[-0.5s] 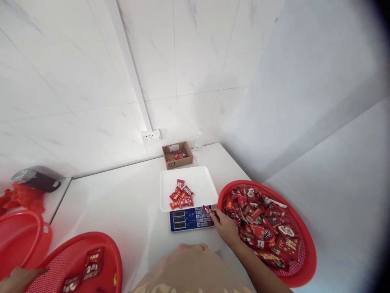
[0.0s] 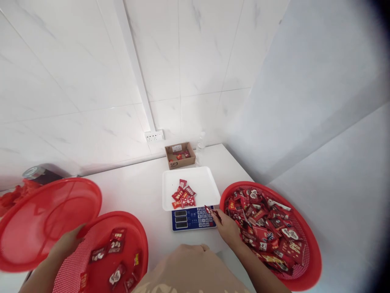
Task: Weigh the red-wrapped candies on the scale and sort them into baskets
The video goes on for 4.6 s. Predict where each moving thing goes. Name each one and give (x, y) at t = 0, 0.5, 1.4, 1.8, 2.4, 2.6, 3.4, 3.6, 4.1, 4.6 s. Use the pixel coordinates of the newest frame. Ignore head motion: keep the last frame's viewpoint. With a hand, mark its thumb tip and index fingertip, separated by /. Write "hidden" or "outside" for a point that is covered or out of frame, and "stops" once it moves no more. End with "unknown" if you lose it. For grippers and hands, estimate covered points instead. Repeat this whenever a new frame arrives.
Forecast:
red plastic basket: (49, 223) (119, 179) (129, 182) stops
dark red candy packet: (209, 210) (209, 210) (209, 210) (209, 209) (209, 210) (209, 210) (209, 210) (209, 210) (198, 199) (189, 194)
bunch of red-wrapped candies: (185, 199) (185, 199) (185, 199) (183, 193) (141, 179) (136, 186) stops
bunch of red-wrapped candies: (184, 189) (184, 189) (184, 189) (184, 189) (184, 189) (184, 189) (187, 186) (185, 187) (149, 178) (128, 188)
left hand: (87, 232)/(93, 223) (107, 213)/(118, 201) (185, 201)/(182, 186) (187, 198)/(188, 191) (147, 178)/(140, 173) (166, 193)/(163, 180) (186, 191)/(188, 188) (184, 191)/(186, 187) (155, 182)/(155, 180) unknown
right hand: (213, 213)/(211, 213) (213, 213)/(211, 213) (213, 213)/(211, 213) (213, 213)/(212, 213) (213, 213)/(211, 213) (213, 212)/(211, 214) (213, 212)/(211, 213) (213, 213)/(211, 213) (202, 201)/(199, 202) (234, 216)/(232, 206)

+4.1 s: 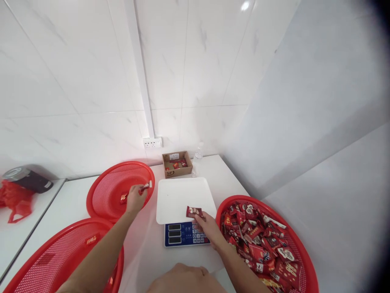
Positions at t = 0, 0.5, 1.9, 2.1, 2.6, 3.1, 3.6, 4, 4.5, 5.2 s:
dark red candy packet: (194, 212) (185, 206) stops
bunch of red-wrapped candies: (144, 187) (120, 198) stops
bunch of red-wrapped candies: hidden hidden (243, 231) (255, 229) (218, 213) (184, 202) stops
right hand: (198, 215)/(195, 215) (230, 233)/(228, 222) (234, 230)/(232, 227) (249, 225)/(247, 224) (211, 209)/(210, 208) (185, 195)/(185, 194) (188, 204)/(188, 197) (191, 213)/(189, 203) (213, 213)/(211, 206) (235, 234)/(234, 227)

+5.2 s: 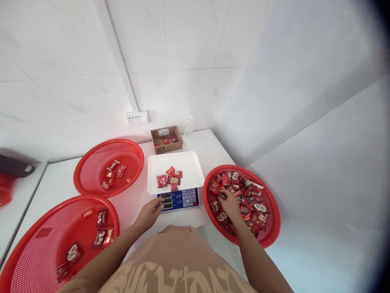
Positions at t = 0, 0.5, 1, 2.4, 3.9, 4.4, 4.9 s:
red plastic basket: (109, 168) (109, 168) (109, 168) (109, 168) (111, 190) (107, 193) (90, 175)
left hand: (162, 205)/(165, 202) (162, 201)/(165, 196) (177, 189)/(178, 175) (143, 201)/(142, 189) (96, 216)/(98, 210) (127, 210)/(127, 200) (96, 200)/(98, 191)
right hand: (220, 197)/(219, 191) (183, 182)/(182, 173) (198, 200)/(198, 189) stops

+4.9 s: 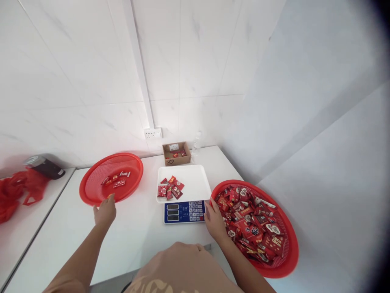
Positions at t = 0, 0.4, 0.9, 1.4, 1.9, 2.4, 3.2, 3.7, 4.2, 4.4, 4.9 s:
red plastic basket: (77, 235) (77, 235) (77, 235) (77, 235) (77, 235) (77, 235) (94, 248) (121, 228) (121, 225) stops
red plastic basket: (112, 178) (109, 178) (100, 176) (95, 176) stops
red and white candy packet: (162, 191) (162, 191) (162, 191) (162, 191) (162, 191) (162, 191) (162, 191) (162, 191) (163, 189) (159, 186) (127, 208)
left hand: (112, 202)/(114, 195) (129, 204)/(128, 194) (117, 201)/(114, 193) (122, 212)/(120, 209) (151, 205)/(152, 197) (153, 198)/(150, 187) (136, 201)/(127, 195) (151, 187)/(145, 181) (165, 192)/(162, 188) (160, 191)/(157, 187) (170, 197)/(171, 189)

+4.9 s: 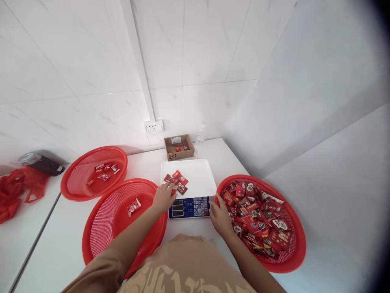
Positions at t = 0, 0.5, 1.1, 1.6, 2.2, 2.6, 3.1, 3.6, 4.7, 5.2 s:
bunch of red-wrapped candies: (180, 177) (180, 177) (180, 177) (180, 177) (181, 180) (181, 179) (181, 178) (180, 177) (147, 194) (140, 198)
small red-wrapped candy: (173, 191) (156, 190) (151, 225) (151, 225) (151, 225) (151, 225) (151, 225) (151, 225) (151, 225) hidden
small dark red candy: (168, 178) (168, 178) (171, 178) (146, 221) (146, 221) (146, 221) (146, 221) (146, 221) (146, 221) hidden
left hand: (174, 194)/(175, 186) (155, 194)/(161, 186) (168, 182)/(173, 178) (157, 196)/(162, 186) (179, 182)/(182, 179) (176, 183)/(179, 175) (178, 182)/(178, 180) (180, 179)/(177, 173) (154, 194)/(151, 195) unknown
right hand: (212, 210)/(208, 203) (212, 209)/(208, 203) (212, 209)/(208, 202) (212, 209)/(208, 202) (213, 209)/(208, 202) (212, 209)/(208, 202) (213, 209)/(208, 202) (212, 209)/(208, 202) (212, 210)/(207, 204) (215, 208)/(215, 198)

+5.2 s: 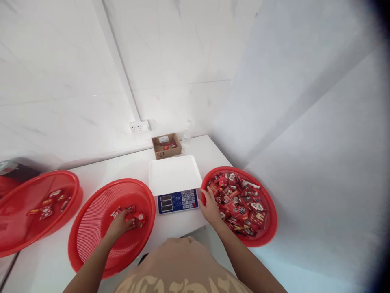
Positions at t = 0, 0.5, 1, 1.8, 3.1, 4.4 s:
red plastic basket: (112, 227) (109, 225) (108, 194) (109, 189) stops
bunch of red-wrapped candies: hidden hidden (214, 203) (213, 202) (174, 173) (166, 178)
right hand: (201, 199)/(200, 190) (211, 207)/(212, 197) (216, 205)/(215, 197) (212, 206)/(213, 201) (179, 167)/(179, 170) (194, 179)/(196, 174)

